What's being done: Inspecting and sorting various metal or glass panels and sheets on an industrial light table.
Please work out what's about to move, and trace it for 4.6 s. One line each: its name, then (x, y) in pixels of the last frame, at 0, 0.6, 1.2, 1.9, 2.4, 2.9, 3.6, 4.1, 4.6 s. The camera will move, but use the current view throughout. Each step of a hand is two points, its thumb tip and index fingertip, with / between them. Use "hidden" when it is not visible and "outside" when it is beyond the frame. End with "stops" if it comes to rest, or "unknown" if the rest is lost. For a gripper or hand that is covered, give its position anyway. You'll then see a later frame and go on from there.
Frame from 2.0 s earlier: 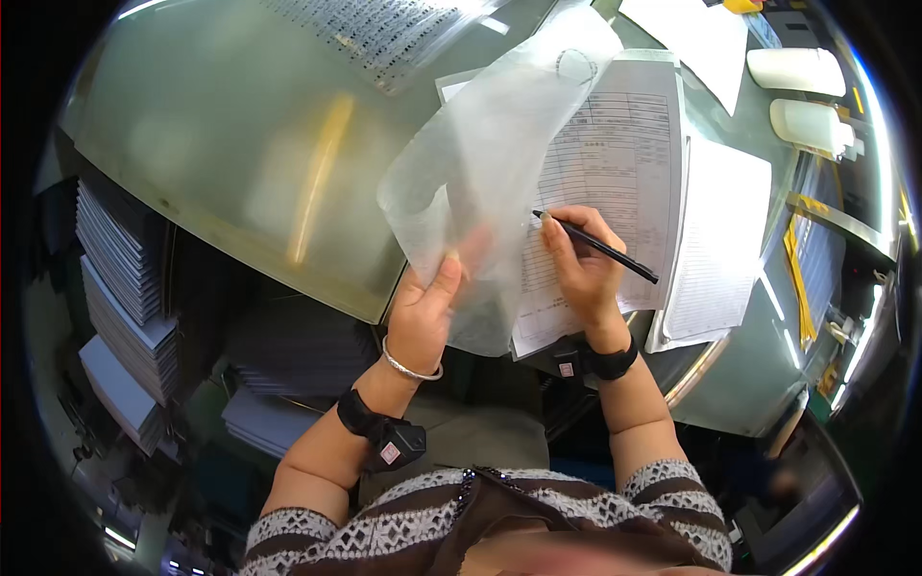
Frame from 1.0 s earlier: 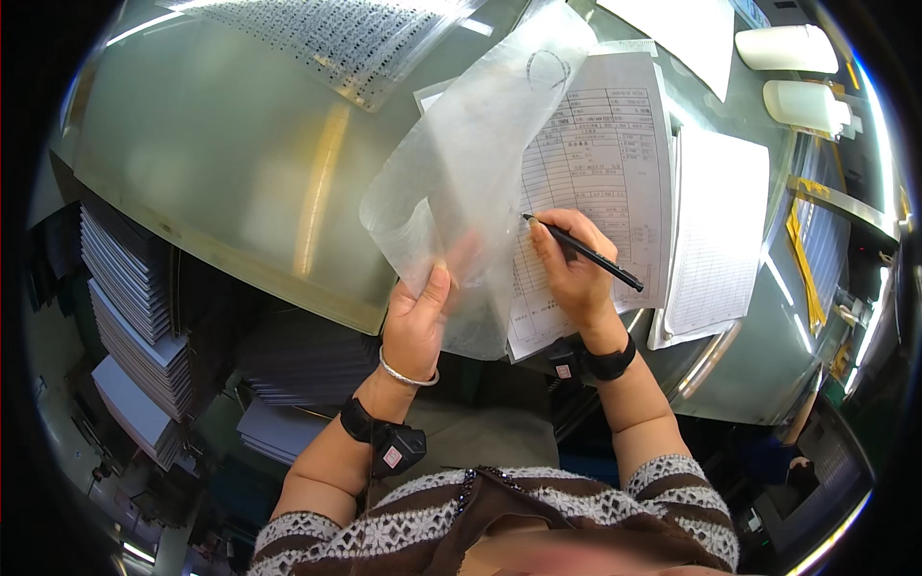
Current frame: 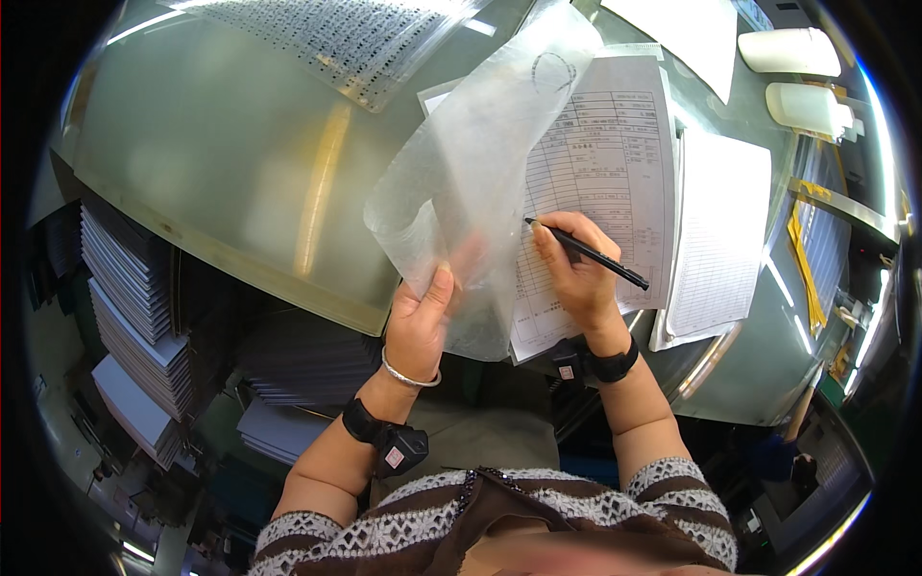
translucent plastic folder with forms: hidden hidden hidden (515, 190) (517, 188) (517, 188) (516, 189) (546, 216) (545, 244)
black pen: (589, 252) (591, 253) (602, 253) (604, 246) (607, 245) (607, 247) (608, 244) (694, 277) (644, 309)
right hand: (540, 230)/(545, 225) (543, 228)/(547, 226) (546, 232)/(550, 230) (558, 222)/(562, 219) (561, 223)/(565, 219) (563, 220)/(566, 217) (564, 223)/(566, 222) (686, 237)/(672, 217) (617, 288)/(626, 269)

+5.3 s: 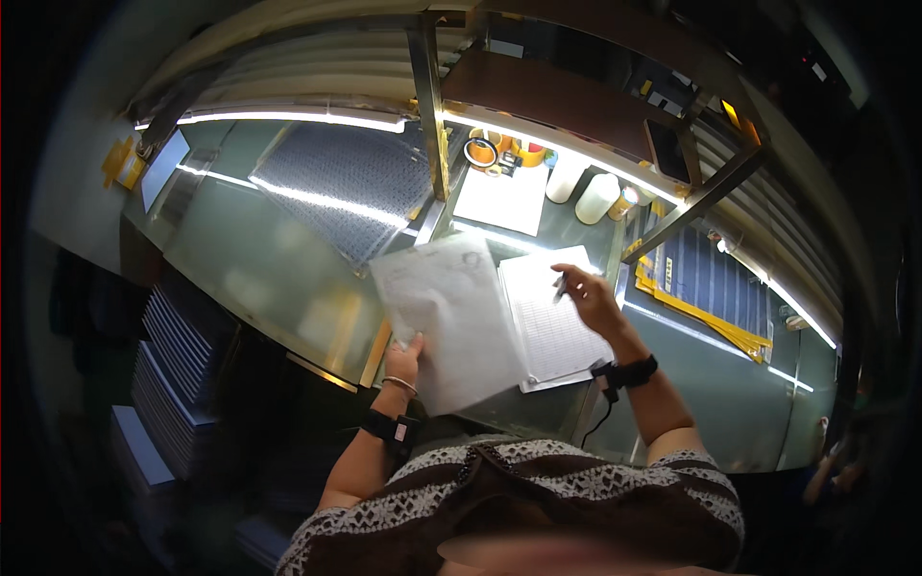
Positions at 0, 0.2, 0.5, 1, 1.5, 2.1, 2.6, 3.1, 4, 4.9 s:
translucent plastic folder with forms: (449, 320) (416, 319) (377, 326) (316, 335) (349, 253) (357, 241) (363, 250) (382, 252) (397, 289) (444, 251)
black pen: (560, 287) (599, 249) (533, 202) (501, 145) hidden hidden hidden hidden hidden hidden
stack of white paper forms: (555, 318) (555, 318) (555, 318) (555, 318) (540, 310) (527, 301) (514, 294) (515, 284) (533, 109) hidden
left hand: (420, 334)/(423, 329) (383, 337)/(384, 332) (351, 350)/(351, 346) (296, 365)/(296, 358) (322, 275)/(326, 278) (335, 247)/(335, 261) (341, 253)/(341, 256) (351, 261)/(354, 257) (368, 306)/(373, 308) (431, 283)/(419, 279)
right hand: (564, 287)/(560, 274) (589, 254)/(588, 250) (518, 211)/(515, 204) (495, 141)/(504, 136) (578, 312)/(600, 300) (551, 334)/(575, 332) (546, 333)/(556, 324) (575, 336)/(578, 323) (608, 81)/(617, 60) (549, 308)/(537, 290)

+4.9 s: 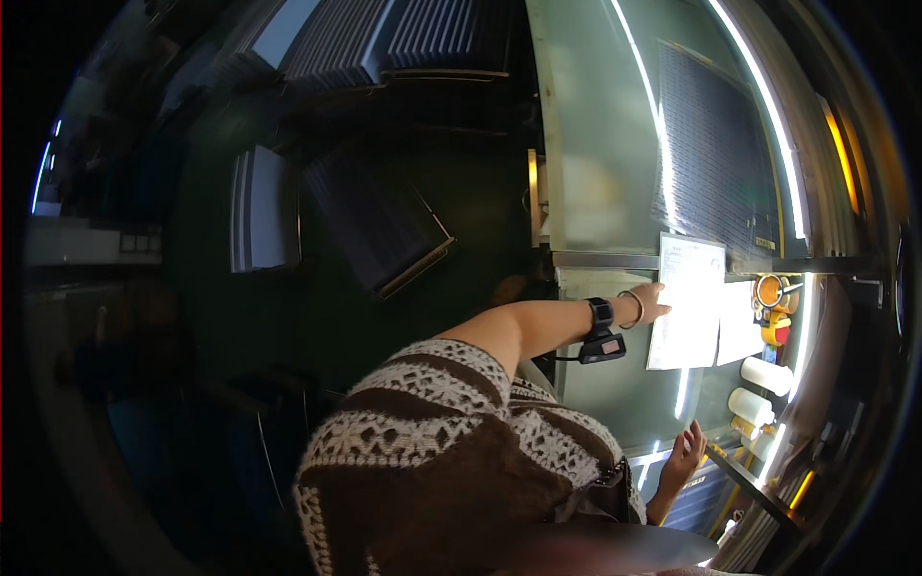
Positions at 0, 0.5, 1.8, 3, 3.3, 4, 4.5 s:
translucent plastic folder with forms: (687, 302) (690, 306) (690, 306) (690, 306) (690, 306) (692, 317) (676, 269)
left hand: (665, 309)/(658, 287) (373, 321)/(376, 322) (265, 108)/(285, 124) unknown
right hand: (683, 437)/(694, 421) (622, 364)/(622, 357) (558, 373)/(567, 378) (602, 465)/(603, 463) (654, 401)/(656, 398) (666, 351)/(665, 350) (656, 539)/(656, 520)

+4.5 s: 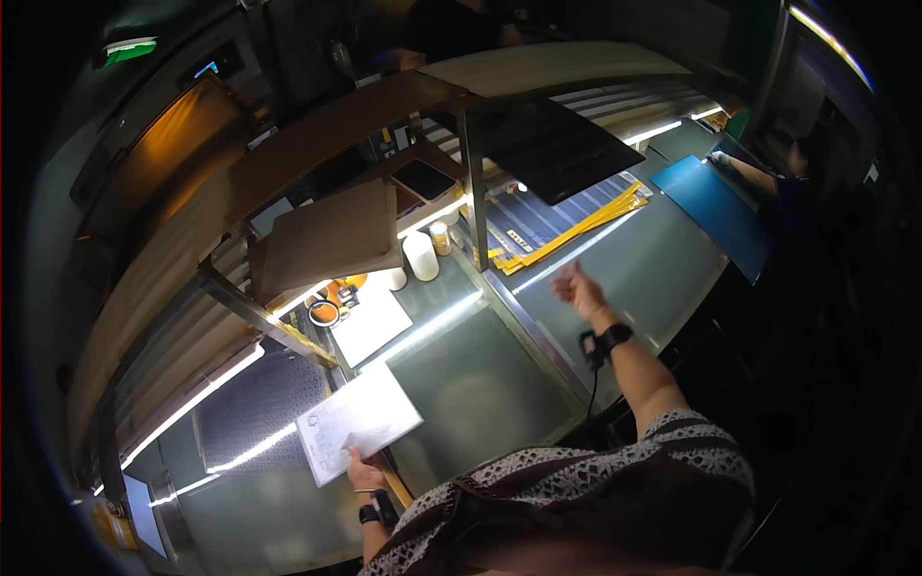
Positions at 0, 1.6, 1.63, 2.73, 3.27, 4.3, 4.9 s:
translucent plastic folder with forms: (357, 422) (333, 429) stops
transparent film sleeve with black pattern: (555, 147) (630, 298) (625, 298) hidden hidden (642, 341) (642, 341)
blue coated panel: (555, 147) (630, 298) (625, 298) hidden hidden (642, 341) (642, 341)
left hand: (348, 445)/(355, 441) (525, 412)/(524, 418) (518, 420)/(518, 426) outside/(609, 571) (603, 486)/(604, 485) (610, 444)/(613, 444) (555, 458)/(553, 450)
right hand: (575, 261)/(559, 272) (656, 370)/(648, 374) (653, 371)/(645, 375) (448, 574)/(451, 567) (451, 575)/(448, 568) outside (728, 555)/(733, 557)

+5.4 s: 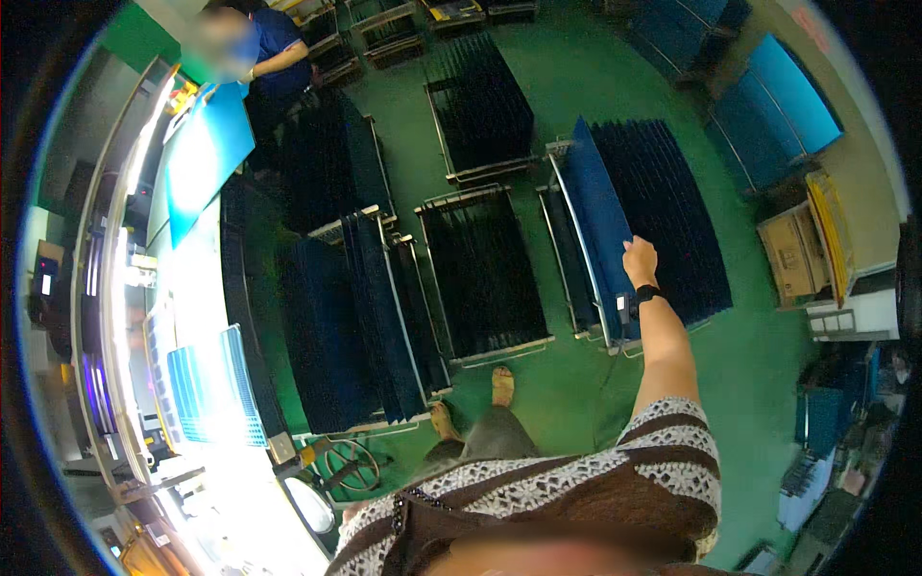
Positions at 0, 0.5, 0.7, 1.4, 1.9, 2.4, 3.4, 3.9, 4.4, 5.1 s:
transparent film sleeve with black pattern: (213, 389) (213, 389) (213, 389) (213, 389) (213, 389) (213, 389) (201, 396) (147, 419) (106, 373) (169, 388)
blue coated panel: (213, 389) (213, 389) (213, 389) (213, 389) (213, 389) (213, 389) (201, 396) (147, 419) (106, 373) (169, 388)
blue coated panel: (602, 223) (608, 179) (430, 173) (265, 495) (303, 502) (280, 518) stops
left hand: (367, 486)/(364, 481) (372, 375)/(377, 376) (329, 369)/(368, 358) outside/(326, 566) outside (312, 561)/(302, 571) (324, 510)/(292, 497) (206, 471)/(179, 482) (170, 432)/(165, 424) (167, 422)/(168, 416)
right hand: (626, 242)/(632, 246) (710, 185)/(704, 173) (521, 199)/(516, 189) (278, 441)/(278, 439) (300, 467)/(309, 469) (270, 410)/(243, 406) (273, 401)/(255, 409) (125, 397)/(127, 400) (55, 390)/(51, 391) (302, 376)/(250, 370)

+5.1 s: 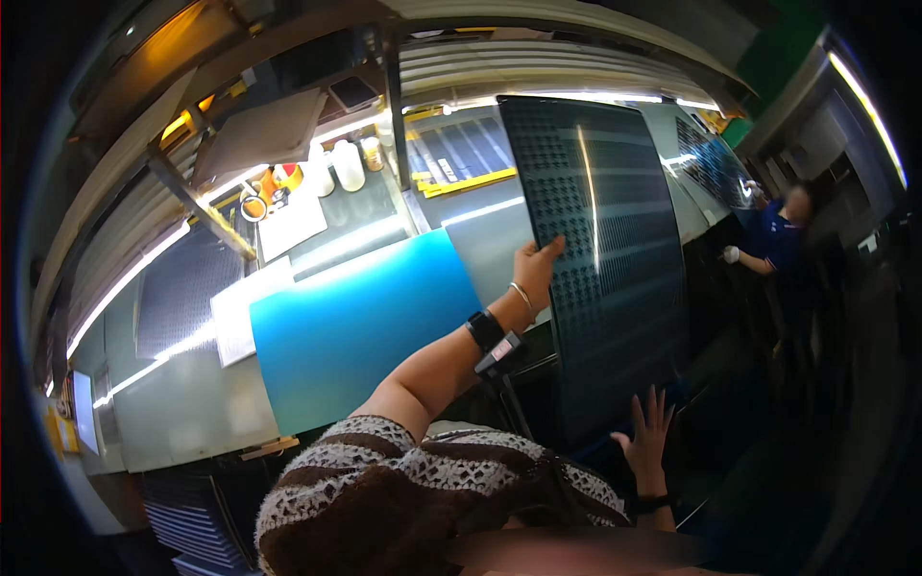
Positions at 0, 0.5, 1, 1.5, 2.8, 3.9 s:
transparent film sleeve with black pattern: (608, 259) (613, 267) (591, 289) (611, 294) (605, 269) (593, 248)
blue coated panel: (608, 259) (613, 267) (591, 289) (611, 294) (605, 269) (593, 248)
left hand: (563, 237)/(567, 239) (536, 245)/(547, 247) (514, 231)/(529, 233) (504, 243)/(523, 242) (510, 269)/(526, 273) (496, 217)/(557, 230)
right hand: (618, 436)/(636, 395) (641, 401)/(647, 382) (642, 385)/(641, 360) (644, 393)/(647, 371) (698, 375)/(701, 359) (630, 379)/(622, 361)

